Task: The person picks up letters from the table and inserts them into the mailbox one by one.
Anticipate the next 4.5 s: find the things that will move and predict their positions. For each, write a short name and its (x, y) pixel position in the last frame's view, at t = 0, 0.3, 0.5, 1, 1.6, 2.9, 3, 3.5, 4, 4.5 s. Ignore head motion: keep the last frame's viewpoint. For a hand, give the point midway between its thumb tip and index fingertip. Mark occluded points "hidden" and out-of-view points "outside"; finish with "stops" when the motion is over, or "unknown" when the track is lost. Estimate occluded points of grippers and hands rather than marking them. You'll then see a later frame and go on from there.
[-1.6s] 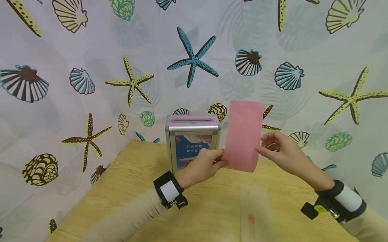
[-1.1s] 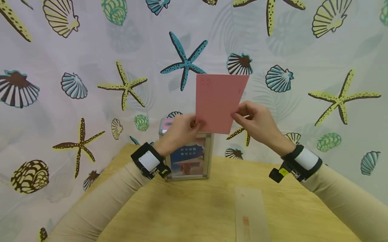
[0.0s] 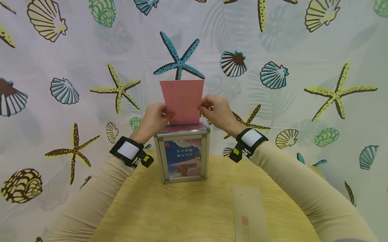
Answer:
pink envelope: (182, 105) (182, 105) (182, 106) (181, 113) (181, 118) (180, 121) hidden hidden hidden hidden
left hand: (178, 112) (176, 115) (176, 117) (174, 112) (173, 113) (173, 121) (173, 121) (177, 138) (219, 174) (246, 213)
right hand: (199, 108) (198, 109) (198, 99) (197, 101) (195, 104) (194, 122) (195, 124) (221, 132) (245, 155) (250, 171)

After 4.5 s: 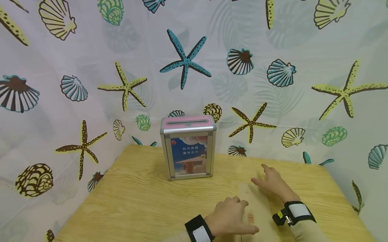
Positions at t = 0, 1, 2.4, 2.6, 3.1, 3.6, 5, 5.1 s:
brown envelope: (256, 214) (256, 213) (253, 199) (250, 191) (221, 189) (188, 166) (187, 92) (186, 93)
left hand: (251, 211) (245, 225) (236, 209) (233, 207) (213, 205) (180, 181) (175, 106) (174, 106)
right hand: (255, 169) (257, 185) (263, 184) (262, 178) (236, 169) (206, 141) (200, 75) (200, 77)

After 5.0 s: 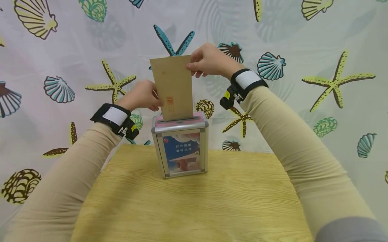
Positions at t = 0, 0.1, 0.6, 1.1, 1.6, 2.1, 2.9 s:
brown envelope: (174, 90) (173, 91) (172, 102) (176, 108) (177, 111) (177, 113) (178, 117)
left hand: (165, 104) (165, 104) (163, 113) (166, 108) (165, 103) (167, 107) (168, 117)
right hand: (189, 72) (189, 73) (188, 84) (191, 91) (191, 99) (191, 104) (192, 115)

